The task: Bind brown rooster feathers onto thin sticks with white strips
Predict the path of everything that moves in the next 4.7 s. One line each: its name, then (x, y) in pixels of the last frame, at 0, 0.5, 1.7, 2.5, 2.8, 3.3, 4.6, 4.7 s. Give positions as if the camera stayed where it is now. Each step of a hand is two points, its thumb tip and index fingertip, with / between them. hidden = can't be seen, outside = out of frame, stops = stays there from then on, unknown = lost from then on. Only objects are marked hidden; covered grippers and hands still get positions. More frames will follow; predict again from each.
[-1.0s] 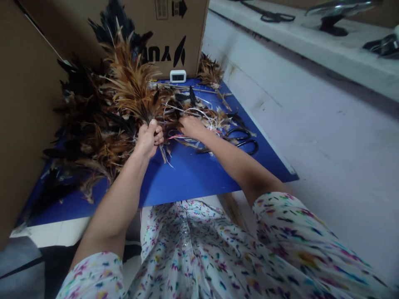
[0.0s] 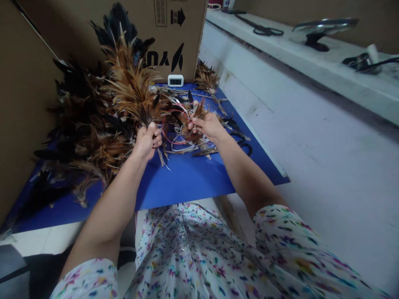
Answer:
white binding strip: (186, 130) (186, 132) (185, 138) (185, 138) (185, 138) (185, 138) (191, 133) (191, 132)
red string: (177, 126) (178, 130) (177, 140) (177, 140) (177, 140) (177, 140) (187, 154) (188, 152)

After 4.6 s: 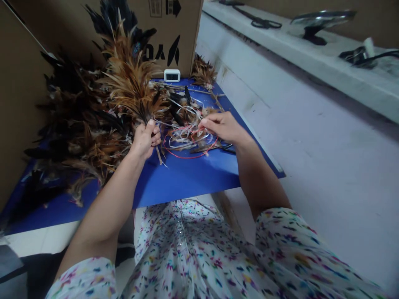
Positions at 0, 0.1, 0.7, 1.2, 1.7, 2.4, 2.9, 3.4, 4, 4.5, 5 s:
brown feather bundle on a stick: (132, 80) (133, 82) (132, 81) (136, 86) (147, 90) (142, 91) stops
white binding strip: (187, 130) (188, 129) (183, 127) (171, 140) (170, 142) (170, 143) (168, 144) (167, 150) stops
red string: (184, 151) (184, 150) (187, 140) (182, 154) (177, 158) (177, 157) (176, 159) (176, 166) stops
left hand: (158, 117)/(152, 128) (159, 117)/(153, 128) (159, 118)/(153, 128) (162, 117)/(156, 128) (167, 123)/(162, 134) (163, 121)/(158, 131) (163, 119)/(159, 131) (163, 120)/(162, 133) (164, 119)/(161, 133) stops
right hand: (199, 121)/(200, 129) (198, 123)/(197, 127) (194, 118)/(191, 119) (177, 134)/(177, 136) (171, 143)/(166, 140) (175, 136)/(174, 135) (170, 136)/(168, 135) (162, 138)/(160, 139) (162, 139)/(160, 139) (164, 137)/(161, 139) (163, 140)/(165, 145)

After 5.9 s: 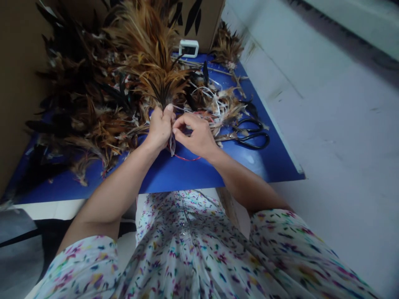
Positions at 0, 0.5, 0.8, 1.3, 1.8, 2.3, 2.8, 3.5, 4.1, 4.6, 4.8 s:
brown feather bundle on a stick: (153, 58) (157, 60) (154, 60) (142, 55) (131, 51) (128, 46) (127, 46) (129, 48) (129, 44) (130, 40) (130, 40)
white binding strip: (173, 136) (177, 138) (176, 133) (187, 117) (209, 95) (217, 90) (214, 110) (197, 110) (204, 113) (207, 112) (207, 111)
left hand: (175, 99)/(171, 113) (174, 97)/(172, 110) (174, 97)/(172, 111) (168, 90)/(165, 105) (162, 88)/(158, 104) (159, 86)/(156, 103) (157, 85)/(156, 103) (158, 83)/(161, 102) (161, 88)/(158, 107) stops
right hand: (176, 129)/(176, 132) (178, 130)/(179, 131) (181, 130)/(179, 128) (205, 104)/(200, 108) (286, 51)/(284, 44) (333, 29)/(356, 6) (285, 74)/(281, 73) (210, 105)/(209, 108) (226, 89)/(229, 93) (232, 89)/(236, 91) (225, 102)/(222, 100)

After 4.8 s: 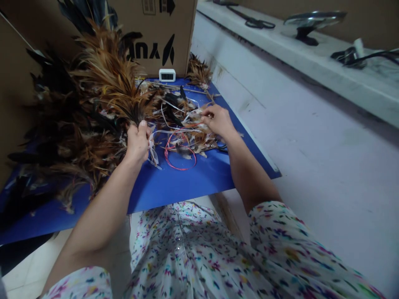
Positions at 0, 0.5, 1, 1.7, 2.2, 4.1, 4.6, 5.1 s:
brown feather bundle on a stick: (113, 79) (113, 80) (113, 79) (114, 79) (111, 77) (132, 87) stops
white binding strip: (187, 128) (184, 129) (187, 122) (189, 119) (193, 112) (164, 138) (163, 139) (162, 142)
left hand: (146, 114)/(144, 129) (147, 113)/(144, 128) (147, 113)/(144, 129) (147, 112)/(144, 128) (147, 113)/(143, 128) (155, 121)/(155, 128) stops
right hand: (202, 118)/(200, 117) (190, 119)/(188, 120) (192, 112)/(191, 114) (197, 90)/(202, 98) (215, 66)/(215, 80) (164, 134)/(166, 135) (165, 134)/(170, 135) (163, 144)/(163, 142)

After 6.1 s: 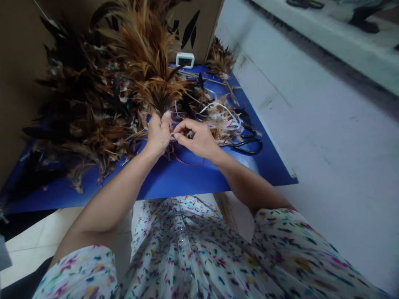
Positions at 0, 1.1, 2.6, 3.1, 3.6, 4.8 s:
brown feather bundle on a stick: (152, 65) (154, 63) (142, 54) hidden hidden (150, 61)

